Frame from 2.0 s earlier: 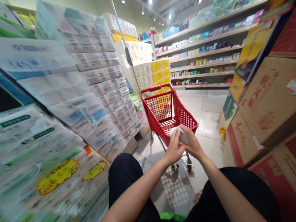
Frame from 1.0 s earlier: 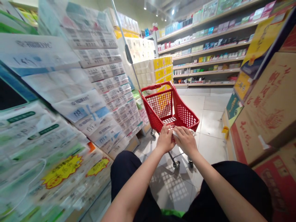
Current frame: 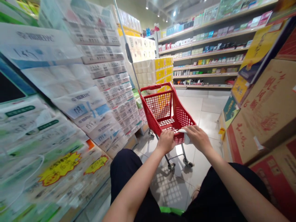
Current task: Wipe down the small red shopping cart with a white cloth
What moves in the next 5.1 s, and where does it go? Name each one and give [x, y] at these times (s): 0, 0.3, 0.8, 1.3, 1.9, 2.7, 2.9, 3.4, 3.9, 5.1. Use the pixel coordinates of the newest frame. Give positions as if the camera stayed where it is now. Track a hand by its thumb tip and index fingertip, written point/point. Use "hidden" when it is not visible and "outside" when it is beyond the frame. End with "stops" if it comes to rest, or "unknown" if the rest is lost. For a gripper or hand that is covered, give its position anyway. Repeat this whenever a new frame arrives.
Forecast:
small red shopping cart: [167, 117] [166, 117] [163, 118] [163, 119] [164, 119] [164, 117] [166, 117] [169, 118] [173, 119] [172, 117]
white cloth: [185, 134] [187, 132] [168, 143] [175, 125] [172, 129] [158, 136] [169, 128] [165, 128] [186, 116] [176, 125]
left hand: [174, 141]/[174, 137] [170, 141]/[171, 138] [166, 137]/[165, 136] [168, 140]/[162, 132] [168, 142]/[162, 140] [162, 139]/[156, 133] [163, 139]/[158, 130] [157, 139]/[158, 131] [156, 137]/[157, 129] [159, 137]/[159, 129]
right hand: [187, 134]/[182, 128] [189, 131]/[186, 127] [169, 142]/[165, 136] [176, 124]/[172, 122] [173, 127]/[169, 125] [160, 137]/[156, 135] [170, 127]/[165, 125] [168, 128]/[164, 125] [193, 123]/[184, 113] [181, 126]/[172, 120]

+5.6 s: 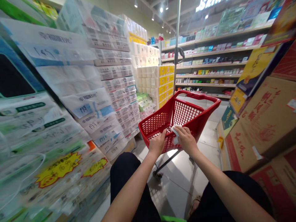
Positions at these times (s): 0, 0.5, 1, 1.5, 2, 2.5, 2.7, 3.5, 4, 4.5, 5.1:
small red shopping cart: [178, 122] [179, 123] [178, 123] [175, 123] [171, 122] [170, 122] [169, 121] [167, 122] [170, 122] [174, 120] [178, 123]
white cloth: [175, 134] [182, 130] [184, 133] [179, 136] [172, 144] [175, 144] [176, 146] [177, 143] [173, 142] [172, 140] [178, 145]
left hand: [166, 141]/[166, 131] [160, 146]/[158, 136] [169, 146]/[164, 135] [170, 147]/[170, 135] [164, 144]/[165, 138] [172, 144]/[173, 138] [170, 144]/[172, 139] [177, 145]/[177, 136] [169, 145]/[175, 139] [171, 142]/[171, 138] [173, 146]/[179, 142]
right hand: [181, 135]/[174, 127] [187, 134]/[179, 125] [189, 137]/[181, 128] [184, 143]/[175, 135] [172, 150]/[168, 138] [179, 146]/[180, 135] [184, 146]/[183, 137] [179, 141]/[176, 135] [184, 144]/[181, 133] [179, 144]/[180, 141] [191, 151]/[188, 146]

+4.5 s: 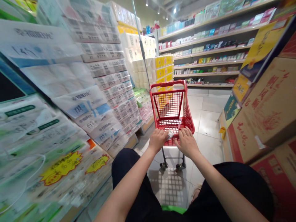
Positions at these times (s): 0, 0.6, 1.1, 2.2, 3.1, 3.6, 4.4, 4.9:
small red shopping cart: [171, 115] [175, 117] [176, 117] [169, 119] [173, 121] [175, 120] [173, 119] [172, 119]
white cloth: [169, 135] [175, 140] [174, 138] [173, 131] [171, 126] [156, 117] [166, 124] [156, 117]
left hand: [168, 137]/[168, 132] [171, 141]/[177, 136] [174, 142]/[174, 137] [179, 142]/[185, 132] [169, 139]/[177, 127] [160, 130]/[163, 118] [170, 139]/[174, 126] [156, 130]/[162, 119]
right hand: [177, 138]/[178, 135] [189, 144]/[186, 139] [191, 142]/[189, 138] [182, 141]/[182, 139] [190, 143]/[196, 145] [189, 141]/[195, 143] [186, 141]/[191, 143] [183, 141]/[188, 142]

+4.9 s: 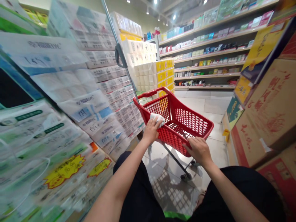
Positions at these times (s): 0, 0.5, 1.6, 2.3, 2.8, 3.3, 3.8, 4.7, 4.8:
small red shopping cart: [173, 121] [173, 121] [172, 118] [175, 119] [176, 119] [174, 119] [173, 121] [167, 120] [167, 121]
white cloth: [157, 120] [169, 129] [165, 134] [177, 133] [185, 136] [193, 140] [187, 148] [175, 150] [179, 149]
left hand: [157, 133]/[164, 121] [169, 142]/[177, 131] [166, 150]/[170, 136] [184, 150]/[182, 134] [179, 146]/[170, 127] [174, 145]/[172, 136] [166, 147]/[167, 142] [172, 151]/[172, 137] [169, 151]/[171, 136]
right hand: [185, 144]/[189, 145] [188, 148]/[190, 138] [184, 144]/[183, 134] [184, 139]/[181, 130] [171, 143]/[169, 134] [197, 142]/[192, 135] [188, 146]/[181, 139] [180, 149]/[172, 141] [182, 146]/[173, 139]

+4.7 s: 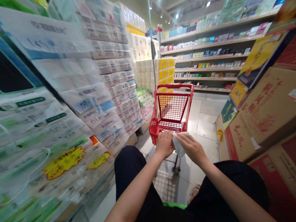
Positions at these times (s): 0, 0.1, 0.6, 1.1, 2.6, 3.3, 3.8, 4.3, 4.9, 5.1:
small red shopping cart: [171, 117] [171, 117] [169, 118] [168, 117] [167, 117] [177, 118] [179, 120] [179, 119] [181, 118] [182, 118]
white cloth: [179, 144] [182, 144] [181, 132] [179, 140] [168, 130] [192, 117] [197, 117] [174, 132] [181, 129] [178, 135]
left hand: [175, 146]/[175, 132] [172, 146]/[174, 132] [171, 145]/[170, 136] [176, 147]/[177, 129] [166, 139]/[159, 139] [162, 139]/[167, 132] [162, 140]/[166, 132] [164, 143]/[165, 128] [174, 144]/[174, 129] [178, 145]/[176, 127]
right hand: [183, 144]/[176, 136] [185, 141]/[177, 134] [185, 131]/[179, 127] [179, 137]/[173, 133] [171, 127]/[167, 124] [196, 120]/[191, 112] [199, 118]/[195, 111] [177, 138]/[172, 128] [186, 134]/[180, 124] [185, 143]/[176, 132]

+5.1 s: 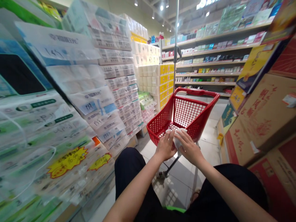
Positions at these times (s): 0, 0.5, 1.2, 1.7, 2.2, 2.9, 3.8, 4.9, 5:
small red shopping cart: [181, 120] [185, 120] [180, 121] [177, 119] [176, 120] [176, 119] [177, 119] [174, 119] [173, 119]
white cloth: [178, 138] [191, 132] [189, 147] [179, 143] [191, 142] [177, 138] [166, 137] [185, 137] [184, 137]
left hand: [177, 147]/[175, 130] [173, 140]/[169, 133] [174, 145]/[173, 137] [169, 140]/[172, 135] [171, 143]/[174, 131] [184, 143]/[187, 134] [182, 142]/[183, 135] [184, 139]/[185, 136] [183, 140]/[185, 136]
right hand: [184, 145]/[175, 134] [194, 135]/[189, 126] [190, 144]/[186, 136] [178, 140]/[179, 137] [193, 142]/[189, 136] [192, 144]/[189, 135] [193, 144]/[192, 136] [189, 141]/[187, 134] [187, 143]/[184, 134]

